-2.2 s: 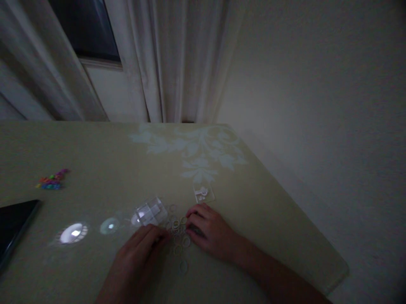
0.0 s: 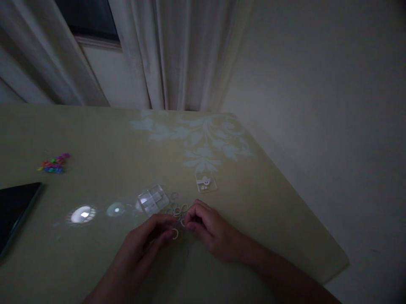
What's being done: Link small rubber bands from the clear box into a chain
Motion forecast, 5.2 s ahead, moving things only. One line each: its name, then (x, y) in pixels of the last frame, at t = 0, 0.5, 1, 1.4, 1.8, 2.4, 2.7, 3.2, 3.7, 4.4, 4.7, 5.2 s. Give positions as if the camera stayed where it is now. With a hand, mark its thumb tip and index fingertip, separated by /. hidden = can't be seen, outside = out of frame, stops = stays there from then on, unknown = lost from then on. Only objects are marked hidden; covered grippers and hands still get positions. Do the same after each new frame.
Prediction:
bunch of pink rubber bands: (174, 233) (175, 234) (167, 222) (177, 232) (169, 226) (169, 229) (168, 227) (163, 224) (166, 223) (164, 224) (155, 216) (145, 205)
left hand: (171, 230)/(175, 228) (169, 237)/(179, 227) (166, 224)/(167, 219) (170, 236)/(179, 228) (170, 229)/(170, 225) (168, 229)/(172, 224) (164, 229)/(171, 223) (161, 226)/(165, 219) (161, 226)/(168, 220) (162, 225)/(168, 219) (151, 217)/(155, 213) (140, 209)/(145, 204)
right hand: (187, 226)/(188, 228) (179, 228)/(180, 231) (183, 230)/(183, 227) (183, 224)/(183, 230) (179, 217)/(175, 211) (180, 219)/(178, 218) (177, 225)/(174, 222) (184, 216)/(182, 215) (182, 221)/(181, 219) (197, 201)/(196, 201) (201, 212)/(201, 212) (188, 217)/(188, 215)

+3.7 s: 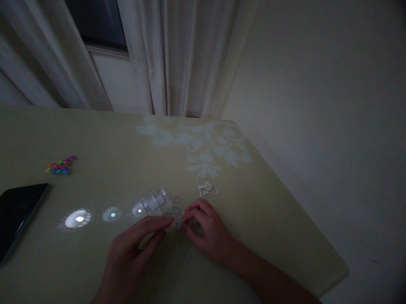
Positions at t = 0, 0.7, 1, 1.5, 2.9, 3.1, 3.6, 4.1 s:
bunch of pink rubber bands: (169, 226) (168, 227) (160, 219) (150, 207) (149, 210) (150, 210) (152, 210) (154, 211)
left hand: (164, 229)/(172, 223) (165, 228)/(171, 222) (155, 220)/(159, 216) (144, 212)/(149, 207) (137, 216)/(148, 207) (138, 203)/(144, 198) (140, 222)/(158, 210) (158, 235)/(173, 223)
right hand: (184, 225)/(183, 223) (199, 205)/(198, 205) (202, 217)/(202, 216) (190, 222)/(189, 220) (184, 230)/(181, 226) (183, 231)/(179, 229) (187, 224)/(183, 222) (191, 215)/(189, 213)

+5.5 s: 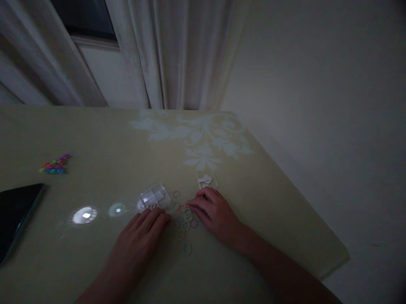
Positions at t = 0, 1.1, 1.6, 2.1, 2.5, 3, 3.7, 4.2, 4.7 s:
bunch of light blue rubber bands: hidden hidden (175, 228) (170, 225) (176, 234) (176, 240) (169, 224) (179, 228) (169, 220)
left hand: (154, 227)/(169, 221) (157, 229)/(169, 224) (168, 230)/(177, 223) (166, 227)/(172, 221) (167, 231)/(178, 229) (170, 236)/(181, 235) (165, 225)/(172, 218) (169, 229)/(179, 224) (163, 223)/(168, 217)
right hand: (191, 209)/(189, 205) (191, 221)/(191, 218) (189, 219)/(189, 219) (183, 245)/(186, 240) (189, 241)/(188, 236) (189, 242)/(189, 237) (181, 221)/(180, 220) (182, 222)/(181, 221) (179, 215)/(178, 216)

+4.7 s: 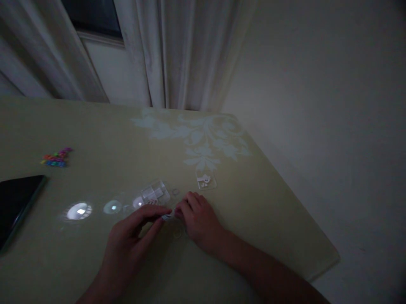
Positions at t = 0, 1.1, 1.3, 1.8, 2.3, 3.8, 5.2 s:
bunch of light blue rubber bands: (167, 217) (166, 220) (169, 224) (175, 234) (173, 230) (175, 231) (164, 192)
left hand: (162, 219)/(167, 214) (161, 222)/(166, 216) (164, 224)/(170, 220) (170, 232)/(179, 228) (168, 231)/(175, 226) (168, 233)/(176, 228) (150, 198)/(166, 197)
right hand: (177, 213)/(176, 214) (189, 237)/(189, 236) (189, 238)/(192, 237) (182, 238)/(184, 238) (198, 218)/(199, 217) (193, 210)/(194, 209) (203, 220)/(202, 219)

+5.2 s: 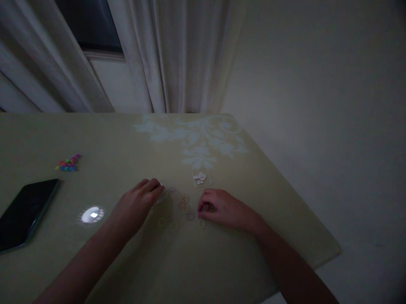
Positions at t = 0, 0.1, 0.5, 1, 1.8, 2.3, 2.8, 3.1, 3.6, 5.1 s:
left hand: (150, 196)/(165, 195) (148, 197)/(165, 194) (159, 214)/(165, 219) (168, 222)/(173, 224) (165, 224)/(174, 219) (164, 219)/(172, 217) (169, 224)/(178, 221) (166, 220)/(173, 219) (168, 223)/(179, 219) (168, 222)/(174, 218)
right hand: (200, 215)/(199, 214) (201, 222)/(200, 219) (206, 227)/(204, 225) (178, 225)/(182, 224) (174, 225)/(178, 224) (182, 227)/(183, 225) (178, 224)/(181, 225) (189, 203)/(190, 205) (189, 213)/(189, 214) (178, 213)/(182, 215)

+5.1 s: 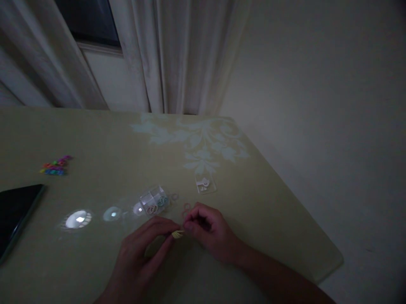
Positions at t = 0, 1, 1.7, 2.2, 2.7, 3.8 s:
bunch of yellow rubber bands: (178, 234) (147, 197) stops
bunch of purple rubber bands: hidden hidden (182, 232) (184, 233) (176, 229) (174, 230)
left hand: (172, 235)/(179, 231) (137, 205)/(146, 195) (167, 235)/(176, 236) (173, 237)/(184, 231) (173, 228)/(179, 224) (169, 230)/(176, 225)
right hand: (183, 225)/(186, 226) (197, 232)/(198, 227) (190, 232)/(189, 231) (182, 232)/(183, 231) (176, 218)/(174, 197) (186, 225)/(187, 221)

